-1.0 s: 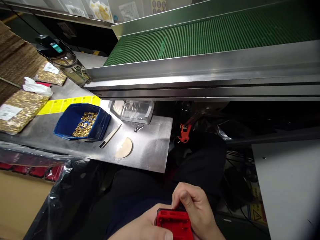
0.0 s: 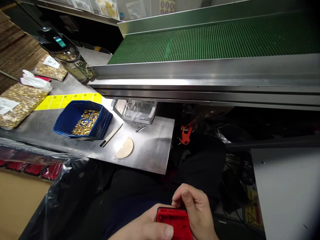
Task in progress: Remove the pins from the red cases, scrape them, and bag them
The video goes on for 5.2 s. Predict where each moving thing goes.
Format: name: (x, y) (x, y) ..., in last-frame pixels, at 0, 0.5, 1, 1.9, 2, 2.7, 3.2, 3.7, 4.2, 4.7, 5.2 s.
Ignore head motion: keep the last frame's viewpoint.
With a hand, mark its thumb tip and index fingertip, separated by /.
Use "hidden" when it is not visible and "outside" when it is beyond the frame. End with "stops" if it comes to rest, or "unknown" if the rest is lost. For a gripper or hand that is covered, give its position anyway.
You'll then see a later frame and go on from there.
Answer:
red and black plastic case: (174, 224) (172, 219) (170, 220) (118, 231) (116, 234) (144, 212) (148, 209) (146, 213) (144, 216) (146, 215) (150, 213)
small metal clippers: (141, 128) (141, 128) (141, 128) (132, 133) (134, 138) (163, 163) (159, 166) (150, 195) (144, 198) (142, 199) (160, 168)
left hand: (174, 234)/(189, 239) (172, 226)/(184, 233) (170, 226)/(188, 230) (98, 221)/(132, 196) (93, 223)/(133, 194) (135, 212)/(148, 182) (140, 204)/(151, 180) (149, 214)/(160, 188) (148, 217)/(160, 195) (152, 219)/(160, 202) (146, 212)/(158, 194)
right hand: (182, 190)/(175, 206) (182, 183)/(176, 200) (183, 180)/(179, 194) (139, 136)/(132, 135) (140, 138)/(135, 139) (163, 163)/(160, 162) (163, 163)/(155, 164) (155, 201)/(152, 192) (152, 201)/(144, 197) (152, 200)/(144, 201) (161, 169)/(161, 168)

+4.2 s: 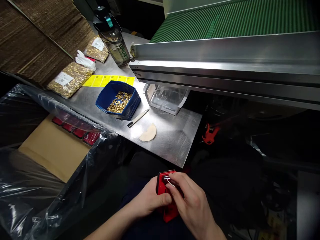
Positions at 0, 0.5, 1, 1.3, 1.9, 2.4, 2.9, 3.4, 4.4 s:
red and black plastic case: (166, 196) (168, 196) (170, 196) (169, 196) (167, 199) (167, 195) (165, 193) (166, 192) (161, 186)
small metal clippers: (169, 180) (168, 180) (182, 158) (179, 175) (164, 181) (174, 185) (168, 186) (166, 184) (171, 138)
left hand: (173, 199)/(181, 182) (177, 202)/(181, 189) (169, 193)/(177, 181) (169, 198)/(179, 178) (171, 201)/(179, 173) (168, 206)/(174, 169) (174, 219)/(175, 171) (173, 214)/(175, 170) (168, 201)/(165, 162)
right hand: (173, 185)/(166, 179) (174, 185)/(166, 183) (181, 159)/(181, 158) (180, 177)/(178, 173) (172, 184)/(165, 180) (171, 188)/(173, 188) (167, 188)/(168, 193) (168, 185)/(169, 192) (176, 143)/(180, 139)

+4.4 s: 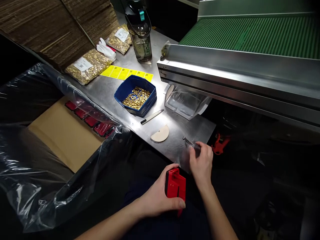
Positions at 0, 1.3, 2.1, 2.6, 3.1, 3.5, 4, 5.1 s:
red and black plastic case: (175, 189) (201, 200) (198, 199) (199, 218) (199, 216) (188, 202) (185, 193) (184, 186)
left hand: (186, 207)/(178, 166) (199, 184)/(206, 179) (200, 189)/(208, 188) outside/(213, 198) outside/(219, 207) (192, 227)/(192, 185) (180, 176)/(189, 173) (190, 202)/(185, 170)
right hand: (191, 148)/(195, 144) (203, 201)/(195, 205) (196, 201)/(190, 198) (209, 220)/(193, 220) (198, 213)/(192, 221) (195, 222)/(186, 211) (187, 206)/(179, 207) (186, 197)/(179, 190)

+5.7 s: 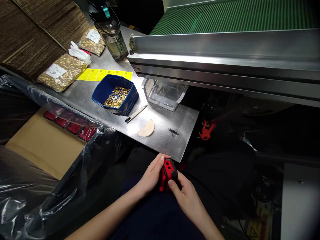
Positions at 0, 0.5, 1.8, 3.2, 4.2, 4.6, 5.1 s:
red and black plastic case: (167, 175) (173, 172) (141, 173) (144, 171) stops
beige half-round scraper pad: (146, 129) (146, 129) (146, 129) (145, 169) (151, 176) (152, 173) (149, 172)
left hand: (164, 157)/(171, 160) (171, 169)/(174, 152) (128, 165)/(150, 147) (143, 152)/(150, 154) (145, 152)/(153, 155) stops
right hand: (169, 181)/(164, 174) (178, 167)/(170, 171) (152, 164)/(147, 176) (148, 170)/(151, 171) (152, 178)/(154, 179) (153, 176)/(153, 175) (155, 175)/(156, 175)

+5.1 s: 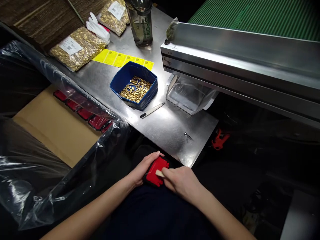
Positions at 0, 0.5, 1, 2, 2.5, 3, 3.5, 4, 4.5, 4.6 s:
red and black plastic case: (157, 172) (158, 174) (159, 173) (159, 172) (159, 172) (159, 168) (159, 172) (159, 169) (150, 176) (146, 175)
beige half-round scraper pad: (160, 173) (159, 178) (167, 175) (163, 177) (167, 178) (157, 171) (164, 176) (165, 161) (164, 131) (164, 131)
left hand: (160, 152)/(165, 157) (163, 153)/(166, 159) (162, 152)/(166, 159) (162, 152)/(166, 158) (162, 151)/(166, 158) (163, 151)/(166, 160) (164, 151)/(165, 160) (162, 150)/(166, 159) (148, 157)/(155, 157) (145, 159)/(152, 156)
right hand: (168, 179)/(169, 179) (167, 179)/(169, 179) (169, 178)/(170, 177) (169, 178)/(170, 178) (168, 179)/(170, 180) (165, 179)/(168, 179) (167, 176)/(170, 177) (168, 164)/(170, 165) (221, 140)/(215, 134) (226, 144)/(218, 134)

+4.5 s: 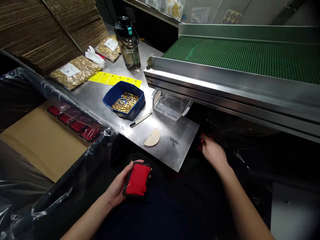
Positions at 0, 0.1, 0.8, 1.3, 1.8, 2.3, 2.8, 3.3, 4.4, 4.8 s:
red and black plastic case: (137, 179) (134, 180) (113, 194) (118, 189) (134, 182) (142, 180) (150, 178) (165, 150) (185, 146) (185, 146)
small metal clippers: (174, 141) (174, 141) (174, 141) (174, 141) (174, 141) (174, 141) (174, 141) (175, 141) (184, 127) (184, 127)
orange air blow gun: (202, 142) (202, 143) (167, 194) (157, 187) (163, 176) (200, 164) (200, 143) (205, 141) stops
left hand: (135, 161)/(143, 162) (132, 163)/(140, 161) (117, 175)/(123, 166) (127, 196)/(130, 165) (131, 190)/(137, 160) (141, 172)/(146, 163) (148, 169)/(150, 162) (160, 143)/(163, 146) unknown
right hand: (201, 142)/(197, 137) (207, 145)/(201, 138) (169, 198)/(175, 197) (158, 194)/(165, 190) (166, 184)/(171, 182) (201, 164)/(194, 156) (206, 144)/(201, 136) (180, 146)/(180, 142) unknown

